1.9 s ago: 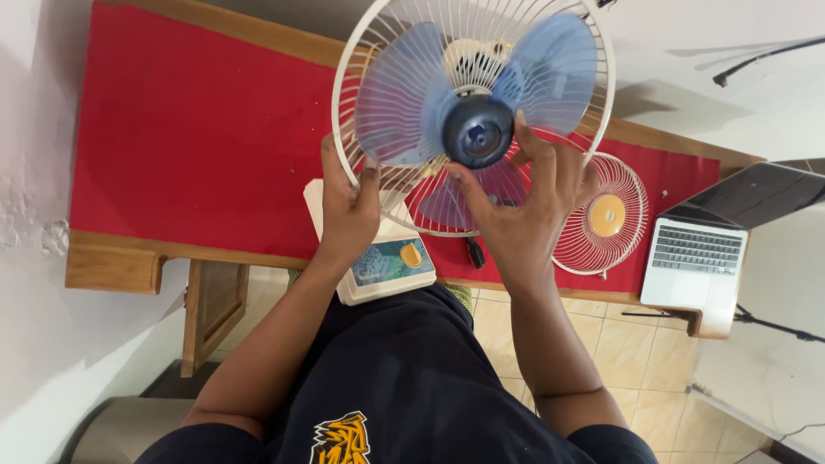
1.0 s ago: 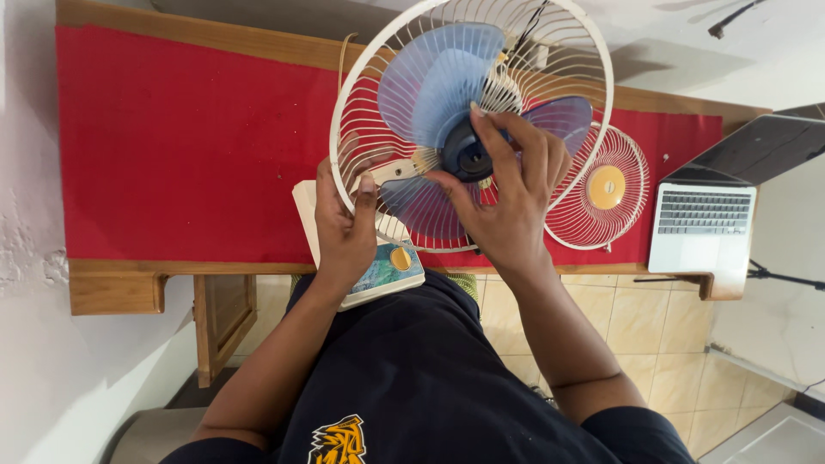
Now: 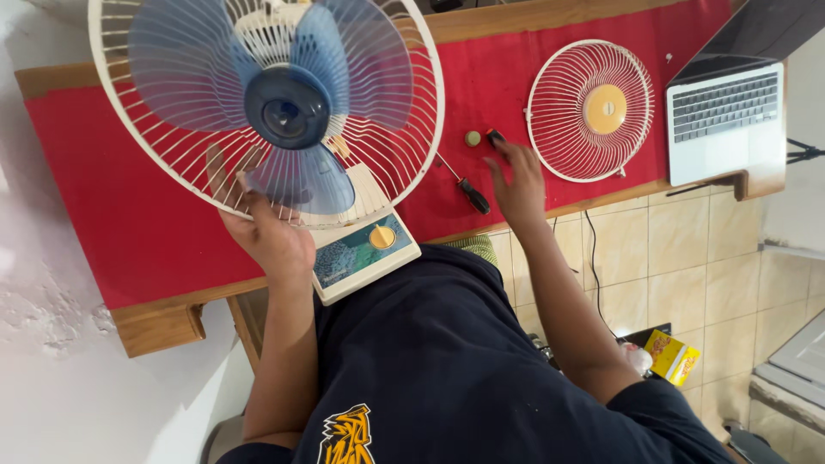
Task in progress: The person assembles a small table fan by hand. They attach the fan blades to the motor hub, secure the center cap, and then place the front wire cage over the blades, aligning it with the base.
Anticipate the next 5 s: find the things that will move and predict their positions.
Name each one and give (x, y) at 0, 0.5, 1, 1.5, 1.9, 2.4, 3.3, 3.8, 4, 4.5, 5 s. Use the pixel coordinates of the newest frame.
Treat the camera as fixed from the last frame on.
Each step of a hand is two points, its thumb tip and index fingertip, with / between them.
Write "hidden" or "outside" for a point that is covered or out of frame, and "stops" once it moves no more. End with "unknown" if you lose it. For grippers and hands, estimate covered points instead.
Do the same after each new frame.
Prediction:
white table fan with rear wire cage: (290, 129) (334, 139) (355, 139) (364, 142) stops
blue three-blade fan rotor: (287, 107) (340, 109) (372, 110) (361, 107) (368, 120) (370, 118) (366, 121) (370, 121) stops
small yellow-green center cap: (473, 138) (471, 131) (473, 51) (448, 33) (399, 137) (371, 136) stops
left hand: (254, 180)/(215, 151) (264, 179)/(251, 151) (287, 170)/(268, 138) (355, 130)/(271, 4) (357, 152)/(272, 36) (360, 148)/(276, 37) (361, 155)/(274, 41) (364, 154)/(281, 38) stops
right hand: (488, 161)/(498, 143) (469, 145)/(472, 126) (467, 68)/(477, 34) (442, 57)/(453, 18) (402, 151)/(413, 122) (368, 158)/(384, 127) (377, 158)/(361, 127) (374, 161)/(378, 125) (373, 160)/(378, 124) (394, 147)/(367, 140) (391, 154)/(372, 146)

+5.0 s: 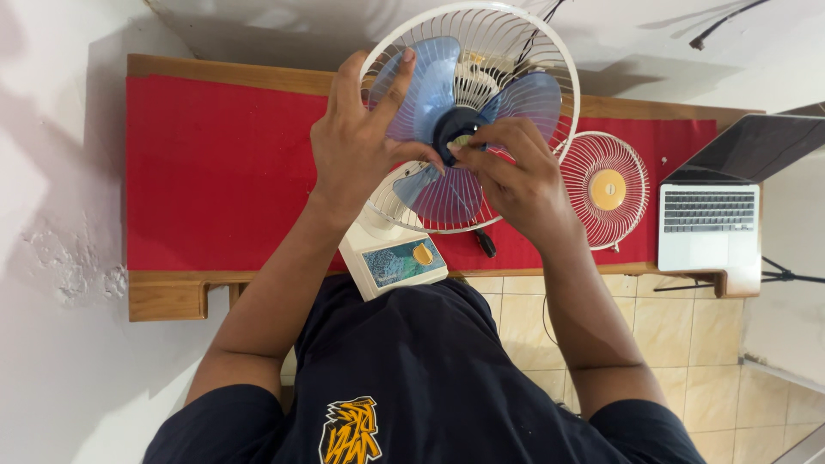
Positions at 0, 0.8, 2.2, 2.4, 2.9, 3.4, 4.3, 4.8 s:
small yellow-green center cap: (460, 144) (466, 146) (465, 149) (469, 146) (470, 149) stops
right hand: (468, 163)/(459, 151) (452, 173)/(488, 148) (469, 162)/(466, 135) (457, 157)/(475, 142) (480, 168)/(469, 141) (480, 167)/(472, 139) (471, 166)/(473, 148) (463, 171)/(482, 145)

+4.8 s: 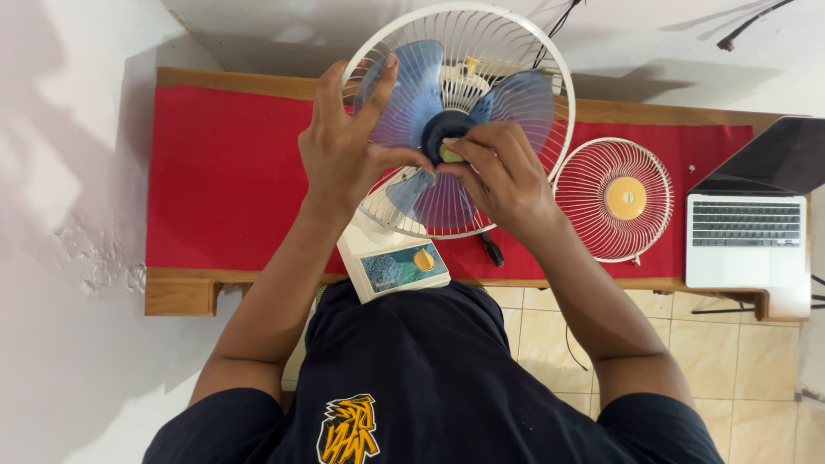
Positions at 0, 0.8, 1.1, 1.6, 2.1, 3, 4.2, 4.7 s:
small yellow-green center cap: (451, 151) (451, 149) (453, 151) (450, 163) (474, 179) (464, 158) (450, 153) (452, 154)
right hand: (441, 170)/(455, 145) (438, 172)/(459, 142) (448, 180)/(462, 144) (445, 182)/(460, 140) (475, 185)/(479, 182) (459, 174)/(467, 149) (450, 167)/(452, 154) (444, 180)/(461, 148)

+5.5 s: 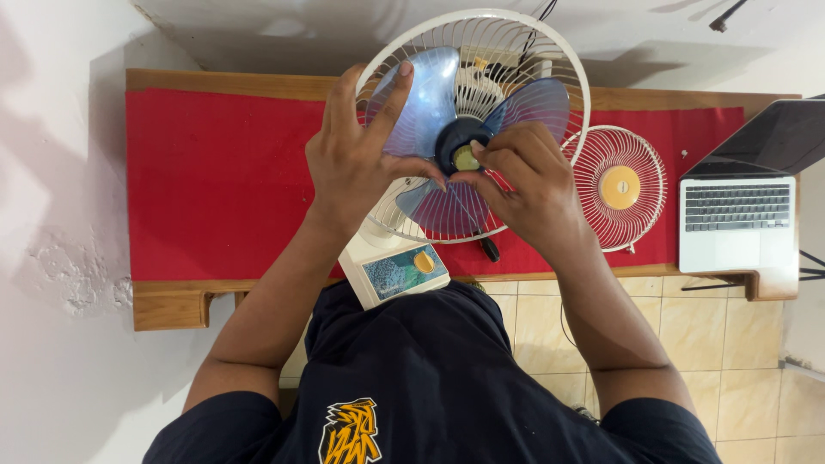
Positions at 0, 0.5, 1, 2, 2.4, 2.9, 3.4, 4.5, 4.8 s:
right hand: (458, 181)/(476, 155) (466, 175)/(470, 154) (451, 179)/(488, 162) (452, 198)/(467, 148) (460, 180)/(472, 154) (457, 181)/(477, 158) (449, 180)/(492, 163) (458, 181)/(489, 167) (464, 188)/(485, 172)

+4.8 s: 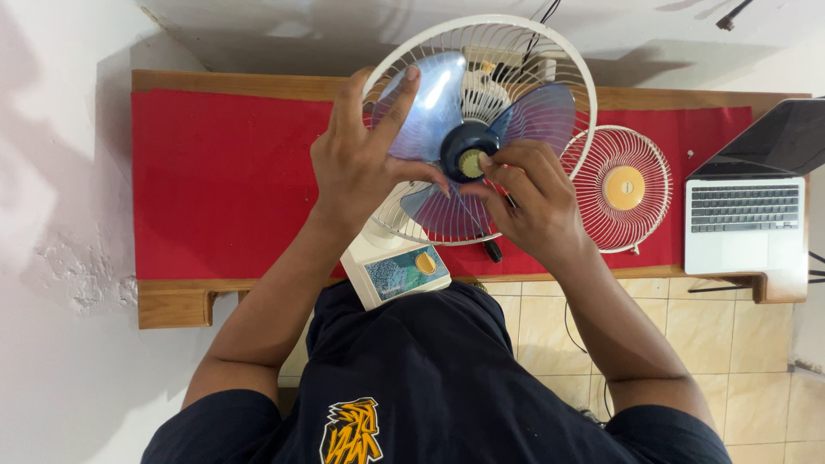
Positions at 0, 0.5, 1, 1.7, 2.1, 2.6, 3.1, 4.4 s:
right hand: (467, 186)/(487, 170) (461, 180)/(477, 158) (468, 179)/(480, 159) (462, 181)/(483, 162) (464, 185)/(486, 163) (471, 177)/(484, 165) (461, 192)/(464, 153) (486, 184)/(461, 156)

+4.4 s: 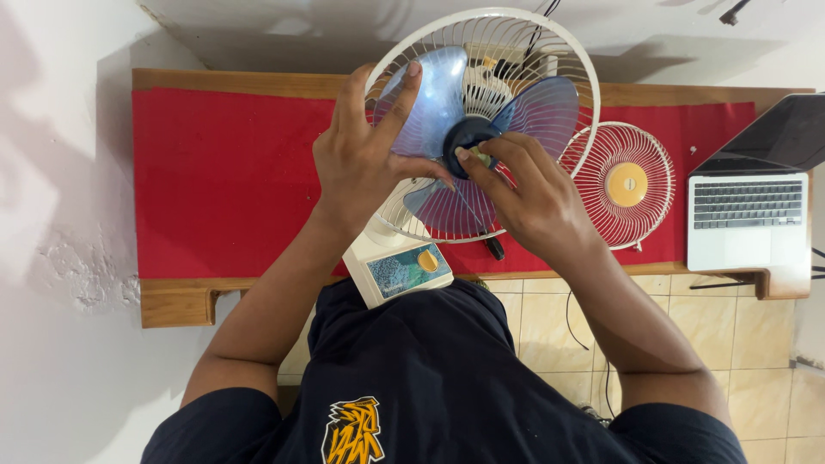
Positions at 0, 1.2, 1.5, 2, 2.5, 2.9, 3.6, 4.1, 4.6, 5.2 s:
left hand: (450, 181)/(417, 70) (450, 181)/(417, 68) (452, 185)/(416, 71) (452, 188)/(419, 72) (454, 186)/(418, 70) (386, 91)/(377, 59) (366, 87)/(370, 80) (418, 112)/(380, 72) (417, 115)/(385, 73) (421, 110)/(387, 62)
right hand: (488, 178)/(463, 149) (487, 173)/(477, 151) (480, 172)/(473, 153) (461, 175)/(493, 164) (464, 173)/(493, 166) (461, 167)/(488, 150) (457, 163)/(460, 142) (460, 164)/(463, 139) (455, 164)/(479, 149) (462, 172)/(471, 159)

